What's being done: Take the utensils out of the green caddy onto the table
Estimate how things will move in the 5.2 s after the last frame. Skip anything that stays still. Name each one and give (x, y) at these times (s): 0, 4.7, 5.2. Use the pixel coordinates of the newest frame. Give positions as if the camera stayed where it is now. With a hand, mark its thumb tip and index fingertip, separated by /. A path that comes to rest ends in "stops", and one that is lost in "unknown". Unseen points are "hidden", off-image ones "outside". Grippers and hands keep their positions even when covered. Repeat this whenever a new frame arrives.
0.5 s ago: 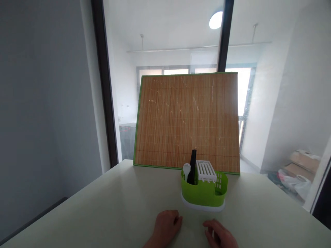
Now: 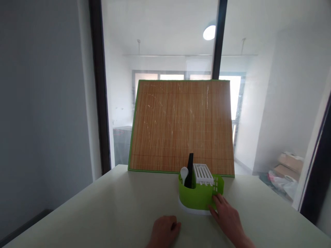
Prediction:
green utensil caddy: (201, 194) (241, 188) (210, 196)
white plastic utensils: (184, 175) (224, 170) (194, 176)
black knife: (190, 171) (229, 165) (199, 172)
right hand: (213, 204)/(213, 198) (250, 196)/(251, 191) (223, 213)/(221, 199)

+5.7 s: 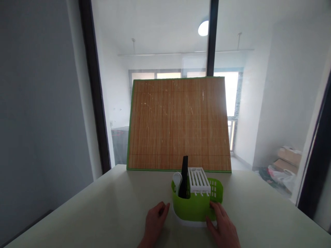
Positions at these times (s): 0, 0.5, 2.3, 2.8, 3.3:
green utensil caddy: (197, 203) (195, 209) stops
white plastic utensils: (177, 183) (176, 185) hidden outside outside
black knife: (185, 178) (180, 182) stops
left hand: (168, 204)/(163, 216) (178, 182)/(172, 172) (97, 222)/(98, 218) (131, 197)/(128, 192) (186, 166)/(184, 168)

